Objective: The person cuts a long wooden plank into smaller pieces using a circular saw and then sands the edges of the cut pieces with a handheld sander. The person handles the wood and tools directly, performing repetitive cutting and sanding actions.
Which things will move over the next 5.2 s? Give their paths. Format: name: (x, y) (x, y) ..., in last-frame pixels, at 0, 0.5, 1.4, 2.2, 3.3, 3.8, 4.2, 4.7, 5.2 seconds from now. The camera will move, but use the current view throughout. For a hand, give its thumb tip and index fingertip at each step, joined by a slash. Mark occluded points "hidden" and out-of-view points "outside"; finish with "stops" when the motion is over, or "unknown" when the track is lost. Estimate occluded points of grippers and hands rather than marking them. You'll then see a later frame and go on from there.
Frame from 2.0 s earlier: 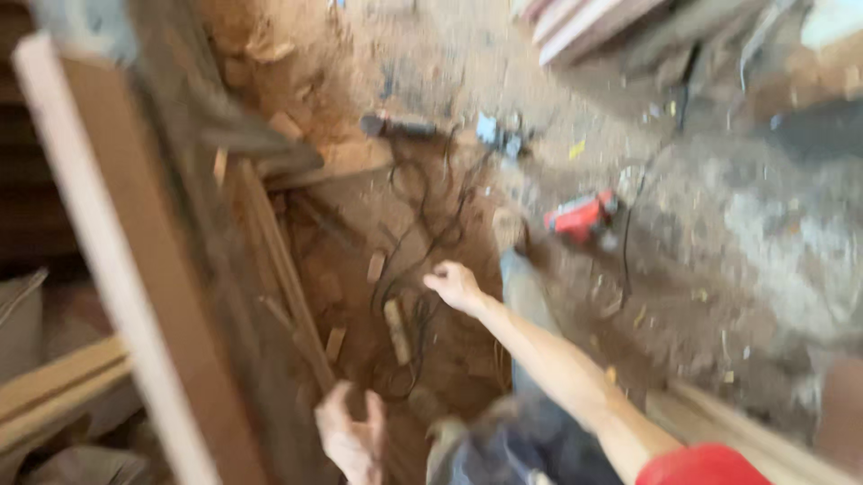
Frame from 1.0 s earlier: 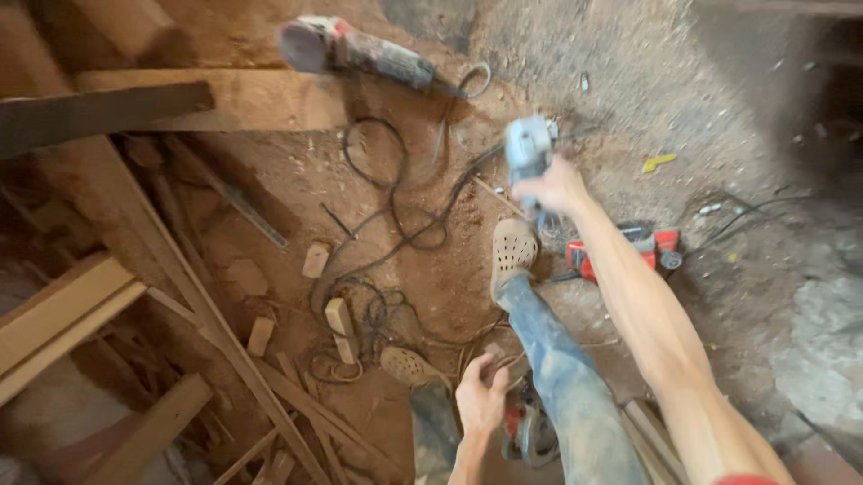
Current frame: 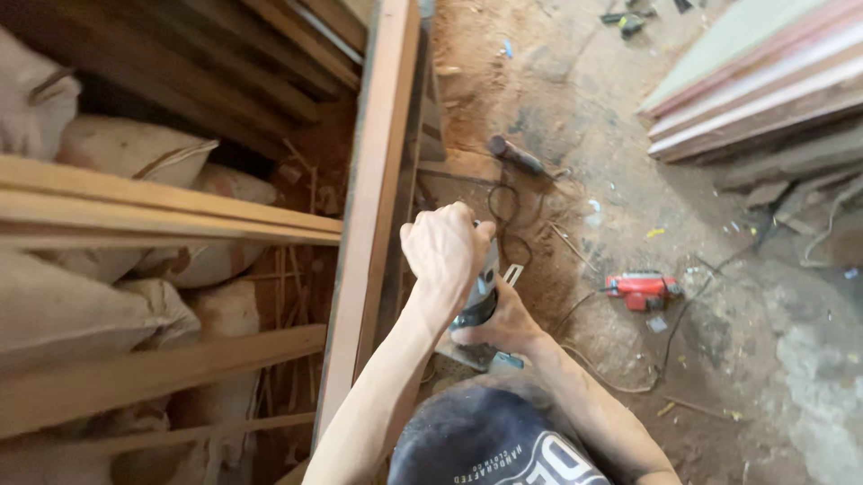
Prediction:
grey handheld trim router: (479, 290) (451, 217) (324, 157) (356, 18) (336, 134) (348, 22) (319, 113) outside outside
long reddish wooden plank: (374, 202) (332, 241) (311, 235) (314, 206) (313, 227) (317, 231) (315, 225) (315, 176) (318, 162)
left hand: (487, 226)/(467, 226) (357, 242)/(317, 235) (325, 277)/(299, 258) (332, 262)/(302, 246) (335, 221)/(325, 201) (329, 214)/(327, 202) (309, 146)/(336, 152) (348, 147)/(332, 124) (346, 142)/(330, 121)
right hand: (458, 334)/(464, 283) (435, 257)/(449, 214) (308, 166)/(343, 146) (325, 33)/(377, 6) (329, 151)/(343, 137) (322, 48)/(363, 16) (315, 145)/(333, 131) outside outside

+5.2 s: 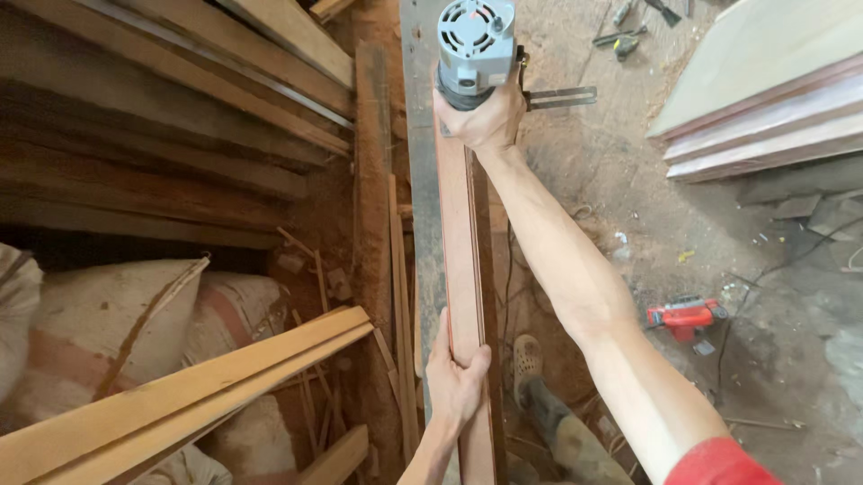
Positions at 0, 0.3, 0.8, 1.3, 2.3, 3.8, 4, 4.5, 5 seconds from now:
grey handheld trim router: (473, 57) (476, 113) (498, 250) (489, 47) (508, 365) outside outside outside outside
long reddish wooden plank: (473, 404) (471, 425) (478, 429) (478, 394) (481, 423) outside outside outside outside
left hand: (483, 349)/(444, 308) (478, 352)/(444, 309) (486, 352)/(447, 308) (495, 369)/(447, 318) (461, 416)/(458, 383) outside outside outside outside
right hand: (438, 88)/(488, 48) (445, 142)/(486, 98) (459, 248)/(469, 228) (451, 78)/(496, 38) (472, 399)/(487, 358) outside outside outside outside

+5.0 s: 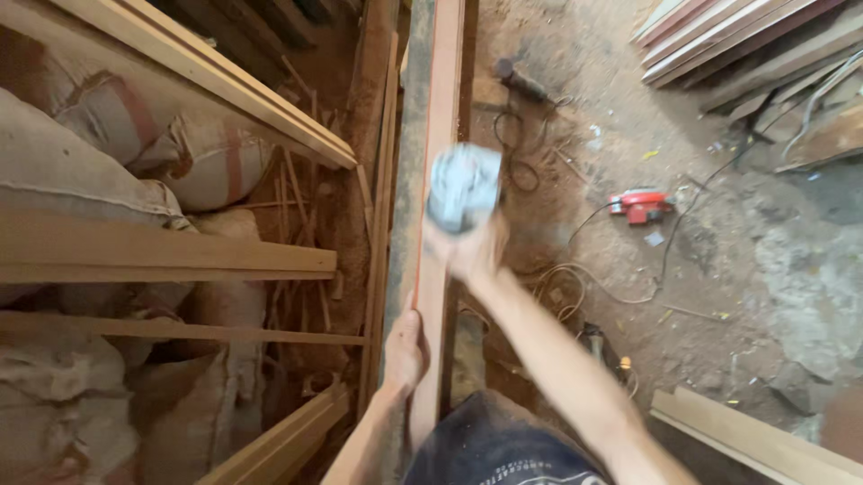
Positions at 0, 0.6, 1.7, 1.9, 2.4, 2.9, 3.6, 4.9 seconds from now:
grey handheld trim router: (462, 191) (471, 253) outside outside (461, 387) (481, 407) (494, 271) outside
long reddish wooden plank: (440, 141) (446, 174) (432, 172) (435, 162) (442, 214) (452, 244) (455, 220) (445, 286)
left hand: (413, 311)/(416, 289) (431, 323)/(418, 298) (450, 337)/(405, 291) (451, 341)/(410, 299) (409, 379)/(414, 351) (424, 436)/(426, 403) (433, 436)/(432, 409) (423, 437)/(427, 406)
right hand: (425, 213)/(448, 185) (429, 262)/(446, 240) (423, 15)/outside (426, 29)/(460, 8) (424, 409)/(447, 372) (439, 421)/(459, 399) (449, 289)/(481, 260) outside

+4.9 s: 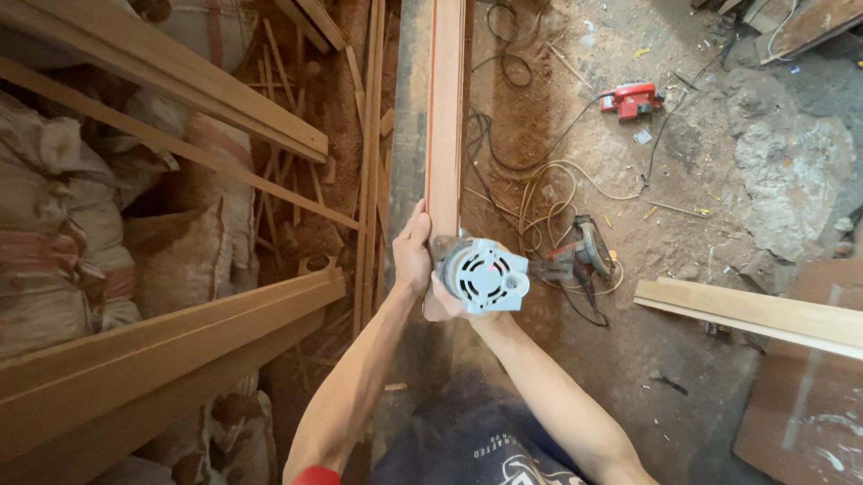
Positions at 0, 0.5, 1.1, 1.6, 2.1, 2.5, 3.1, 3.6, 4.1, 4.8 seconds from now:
grey handheld trim router: (481, 275) (483, 218) (489, 120) (485, 340) (490, 325) (494, 230) (486, 353) (490, 98) outside outside
long reddish wooden plank: (448, 47) (446, 56) (447, 72) (446, 148) (451, 144) (449, 150) (455, 136) (460, 30) outside outside
left hand: (423, 214)/(427, 199) (423, 214)/(426, 200) (429, 217)/(427, 206) (426, 215)/(427, 203) (430, 215)/(430, 201) (427, 213)/(429, 200) (434, 214)/(434, 203) (470, 216)/(437, 183) (472, 152)/(428, 102) (460, 37)/outside
right hand: (437, 280)/(443, 262) (436, 227)/(452, 208) (444, 137)/(495, 102) (447, 336)/(464, 308) (442, 319)/(460, 295) (445, 228)/(468, 205) (448, 293)/(467, 267) (450, 121)/(476, 94) (459, 13)/outside outside

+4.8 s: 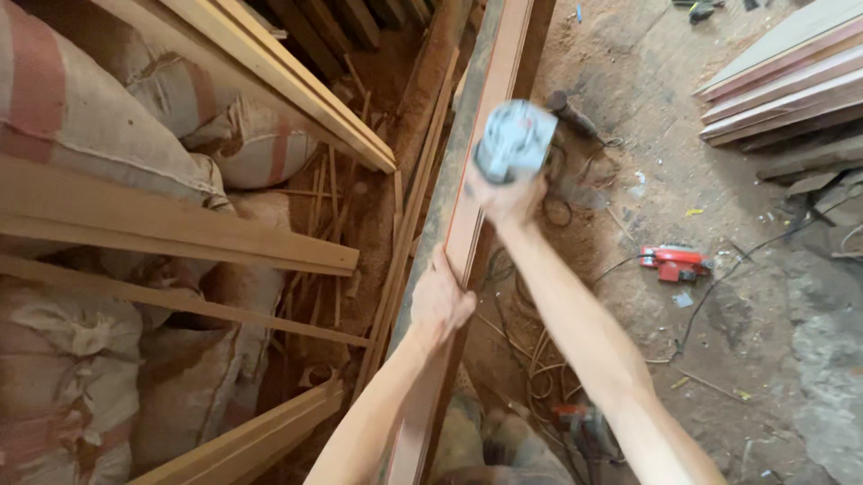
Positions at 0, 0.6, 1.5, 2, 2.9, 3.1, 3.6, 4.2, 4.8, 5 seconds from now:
grey handheld trim router: (511, 144) (503, 36) outside (529, 247) (614, 401) (643, 449) outside outside outside (630, 466)
long reddish wooden plank: (471, 202) (466, 127) (463, 141) (472, 174) (473, 244) (484, 264) (577, 371) (624, 307) (538, 210) (514, 212)
left hand: (463, 293)/(433, 246) (470, 165)/(447, 137) (463, 183)/(436, 158) (521, 197)/(519, 192) (418, 474)/(376, 472) (449, 479)/(405, 477) (593, 466)/(561, 442) (685, 421)/(617, 380) (511, 251)/(545, 223) (512, 239)/(539, 208)
right hand: (470, 164)/(502, 140) (470, 50)/(501, 25) outside (515, 286)/(523, 239) (596, 428)/(590, 395) (629, 467)/(622, 435) outside outside outside/(649, 481) (628, 459)/(615, 454)

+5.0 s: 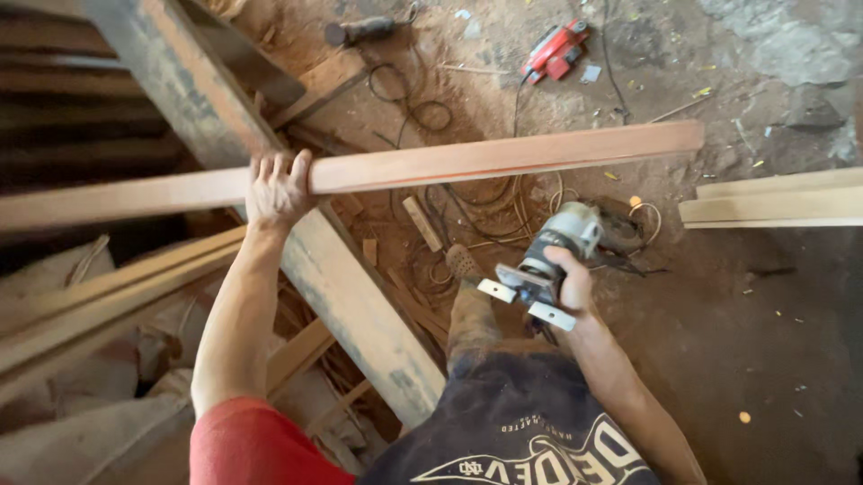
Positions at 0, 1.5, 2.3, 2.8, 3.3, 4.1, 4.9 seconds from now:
grey handheld trim router: (556, 253) (477, 22) (335, 91) (313, 121) (307, 83) (269, 160) (249, 147)
long reddish wooden plank: (270, 182) (341, 95) (242, 185) (81, 103) (81, 103) (290, 243) (248, 224)
left hand: (328, 186)/(308, 148) (375, 81)/(360, 86) (333, 224)/(306, 242) (254, 114)/(246, 122) (254, 37)/(256, 49) (383, 276)/(357, 288) (357, 242)/(322, 245)
right hand: (549, 250)/(539, 255) (469, 8)/(462, 23) (327, 107)/(326, 101) (319, 166)/(307, 126) (332, 140)/(315, 101) (269, 197)/(267, 173) (237, 176)/(233, 148)

